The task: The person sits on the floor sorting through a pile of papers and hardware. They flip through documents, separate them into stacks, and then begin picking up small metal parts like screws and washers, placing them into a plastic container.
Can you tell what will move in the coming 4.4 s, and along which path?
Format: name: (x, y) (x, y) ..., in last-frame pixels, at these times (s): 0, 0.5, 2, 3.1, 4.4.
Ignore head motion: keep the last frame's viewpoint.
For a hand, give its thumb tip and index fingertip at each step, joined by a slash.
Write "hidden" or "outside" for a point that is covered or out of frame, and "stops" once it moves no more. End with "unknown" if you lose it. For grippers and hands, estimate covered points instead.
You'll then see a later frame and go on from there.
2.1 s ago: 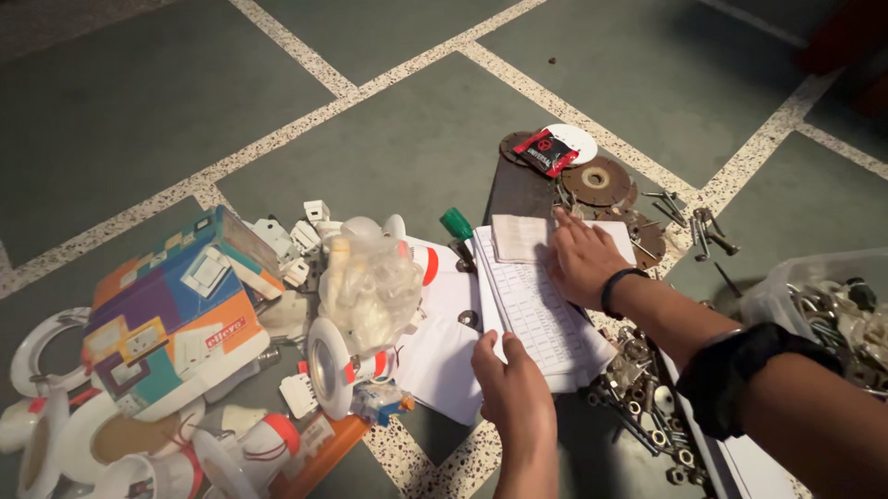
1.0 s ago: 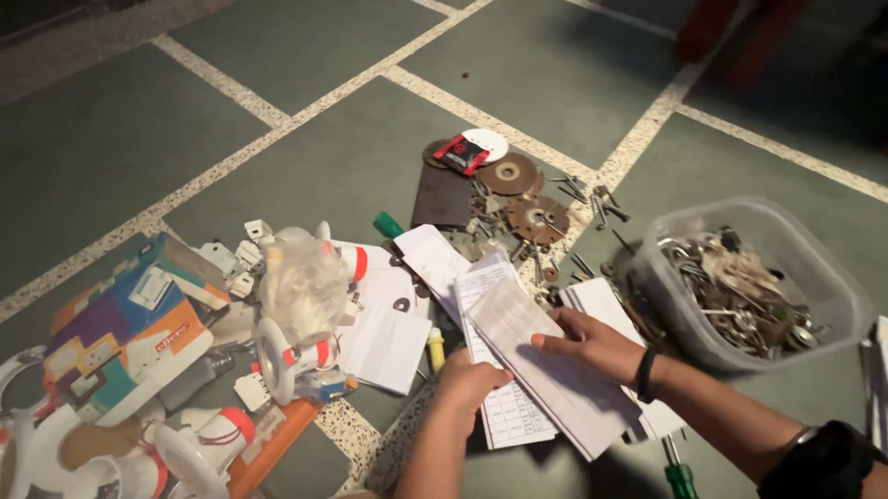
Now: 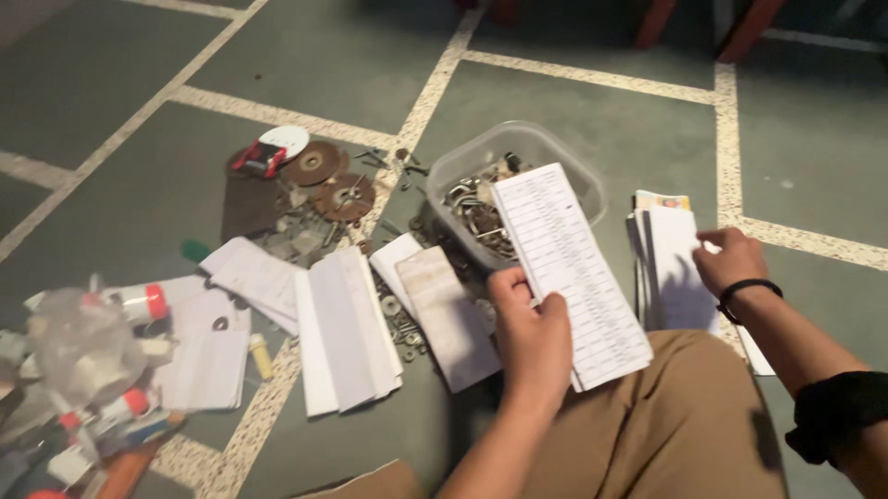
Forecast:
folded sheet with printed table: (572, 274) (636, 254) (367, 353) (395, 341) (397, 345)
off-white folded paper: (753, 347) (768, 283) (673, 242) stops
left hand: (552, 297)/(531, 274) (612, 271)/(591, 251) (375, 374)/(368, 363) (379, 382)/(365, 364) (396, 382)/(381, 363)
right hand: (698, 251)/(703, 236) (748, 297)/(795, 311) (401, 397)/(403, 325) (449, 342)/(435, 312) (441, 351)/(428, 319)

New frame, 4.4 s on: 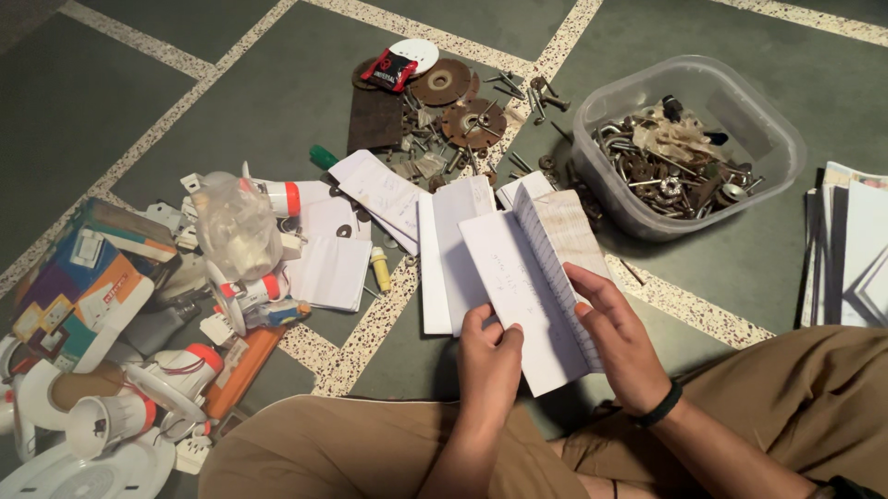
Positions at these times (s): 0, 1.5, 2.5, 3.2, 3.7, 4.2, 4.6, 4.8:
folded sheet with printed table: (534, 291) (508, 294) (784, 235) (861, 273) (878, 260) stops
stained beige folded paper: (572, 238) (572, 238) (572, 238) (572, 238) (572, 238) (573, 265) stops
left hand: (516, 327)/(498, 305) (513, 307)/(512, 290) (788, 259)/(775, 237) outside/(866, 238) (805, 256)/(787, 238) (559, 296)/(546, 285) (558, 308)/(545, 290) (567, 305)/(568, 298)
right hand: (580, 307)/(566, 271) (553, 315)/(583, 243) (885, 246)/(860, 234) outside (848, 242)/(838, 218) (612, 289)/(620, 273) (600, 293)/(611, 285) (598, 297)/(604, 282)

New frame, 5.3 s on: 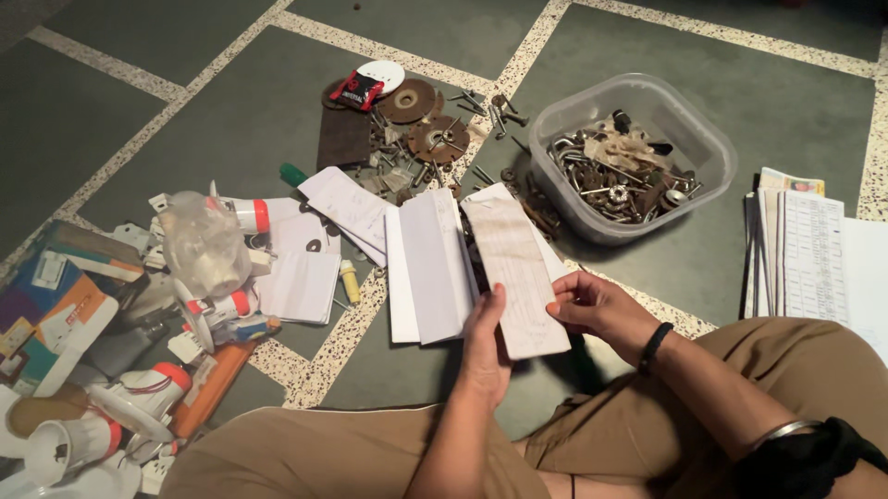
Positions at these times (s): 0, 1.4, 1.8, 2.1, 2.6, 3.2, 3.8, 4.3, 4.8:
stained beige folded paper: (516, 277) (825, 221) (840, 256) (805, 254) stops
plain greyish-white folded paper: (434, 266) (434, 266) (434, 266) (434, 266) (434, 266) (437, 260) (524, 196) (547, 205) (516, 250)
white envelope with red print: hidden hidden hidden hidden hidden (408, 252) (436, 248) (456, 248) (413, 273)
left hand: (495, 285)/(521, 278) (848, 220)/(815, 215) (879, 232)/(840, 235) (831, 243)/(797, 232) (468, 286)/(468, 266) (414, 282)/(405, 286) (408, 291)/(411, 266) (434, 286)/(420, 262) (502, 295)/(493, 281)
right hand: (553, 308)/(551, 295) outside (887, 278)/(887, 267) (882, 249)/(885, 230) (547, 263)/(536, 253) (449, 286)/(472, 283) (540, 229)/(550, 235) (567, 234)/(574, 236) (555, 285)/(548, 267)

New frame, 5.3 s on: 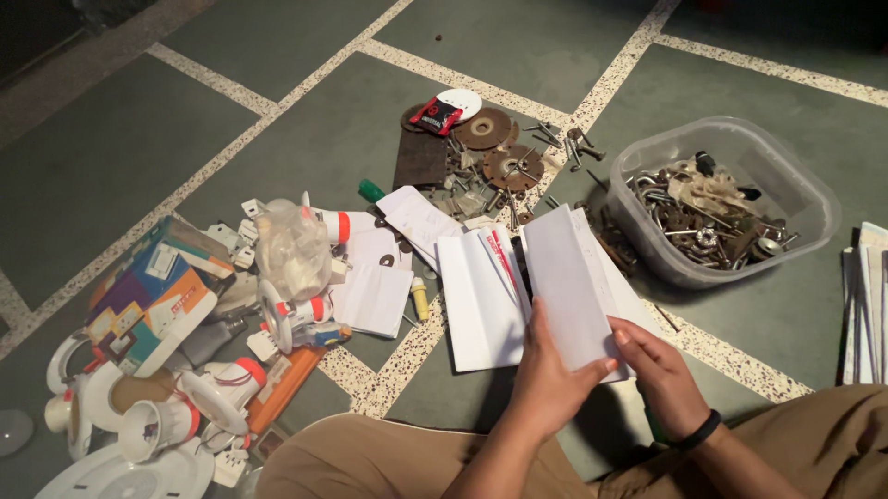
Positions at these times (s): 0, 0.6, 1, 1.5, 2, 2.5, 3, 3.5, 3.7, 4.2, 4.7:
plain greyish-white folded paper: (572, 291) (668, 255) outside outside outside stops
worn folded slip with blue handwriting: (419, 222) (419, 222) (419, 222) (419, 222) (419, 222) (419, 222) (419, 222) (419, 222) (419, 222) (419, 222) (395, 213)
cream folded sheet with handwritten notes: (558, 285) (558, 285) (558, 285) (558, 285) (558, 285) (558, 285) (506, 272) (520, 290) (523, 308) stops
thick white folded paper: (619, 288) (619, 288) (619, 288) (619, 288) (619, 288) (601, 296) (564, 294) (582, 290) (563, 249) stops
left hand: (613, 361)/(534, 295) (631, 359)/(603, 305) (804, 332)/(787, 281) outside (719, 336)/(727, 314) (546, 336)/(533, 313) (580, 339)/(539, 305) (529, 332)/(485, 298) (458, 302)/(424, 270) (360, 240)/(362, 239) (357, 240)/(361, 238)
right hand: (622, 337)/(601, 322) (713, 307)/(713, 276) outside outside (838, 319)/(812, 287) (623, 323)/(634, 295) (611, 340)/(599, 322) (613, 308)/(615, 274) (559, 287)/(550, 267) (415, 239)/(418, 205) (404, 241)/(419, 191)

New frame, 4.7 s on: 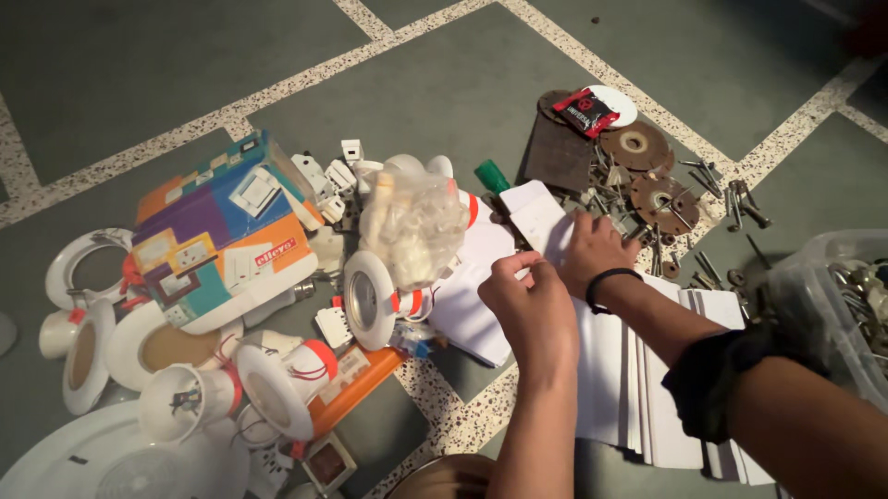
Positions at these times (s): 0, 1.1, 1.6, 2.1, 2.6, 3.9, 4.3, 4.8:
worn folded slip with blue handwriting: (544, 225) (560, 232) (618, 220) (749, 298) (802, 495) outside outside outside
pale lilac folded paper: hidden hidden (560, 191) (633, 229) (679, 408) (724, 431) stops
left hand: (539, 263)/(535, 258) (564, 260)/(560, 263) (573, 262)/(554, 261) (686, 315)/(667, 305) (687, 426)/(657, 355) outside outside outside
right hand: (543, 263)/(581, 209) (551, 255)/(606, 213) (609, 205)/(622, 195) (782, 291)/(775, 261) (871, 476)/(846, 451) outside outside outside

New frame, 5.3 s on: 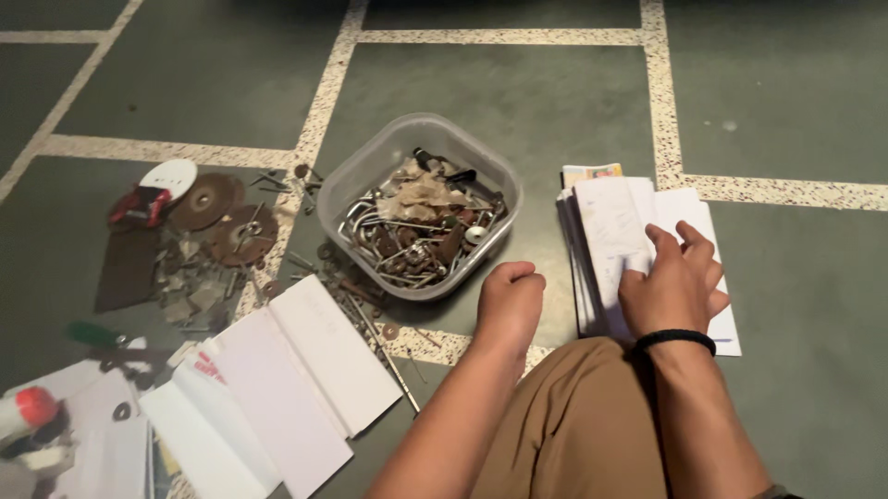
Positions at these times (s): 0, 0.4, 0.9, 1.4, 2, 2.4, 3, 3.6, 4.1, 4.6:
pale lilac folded paper: (275, 402) (275, 402) (278, 408) (270, 407) (293, 386) (341, 324) (334, 361) (252, 366) hidden hidden
cream folded sheet with handwritten notes: hidden hidden hidden hidden hidden (271, 381) (249, 362) (306, 363) (327, 358) (325, 355)
left hand: (539, 282)/(536, 268) (445, 310)/(447, 295) (269, 453)/(246, 437) (286, 433)/(247, 436) (250, 426)/(285, 424) (271, 436)/(263, 423) (253, 432)/(247, 417) (305, 430)/(307, 416) (289, 436)/(269, 415) (302, 426)/(301, 416)
right hand: (635, 282)/(648, 233) (507, 310)/(477, 262) (352, 447)/(317, 422) (352, 461)/(309, 435) (339, 424)/(339, 414) (375, 372)/(372, 365) (362, 388)/(370, 363) (318, 446)/(329, 365) (378, 387)/(367, 347) (369, 393)/(357, 346)

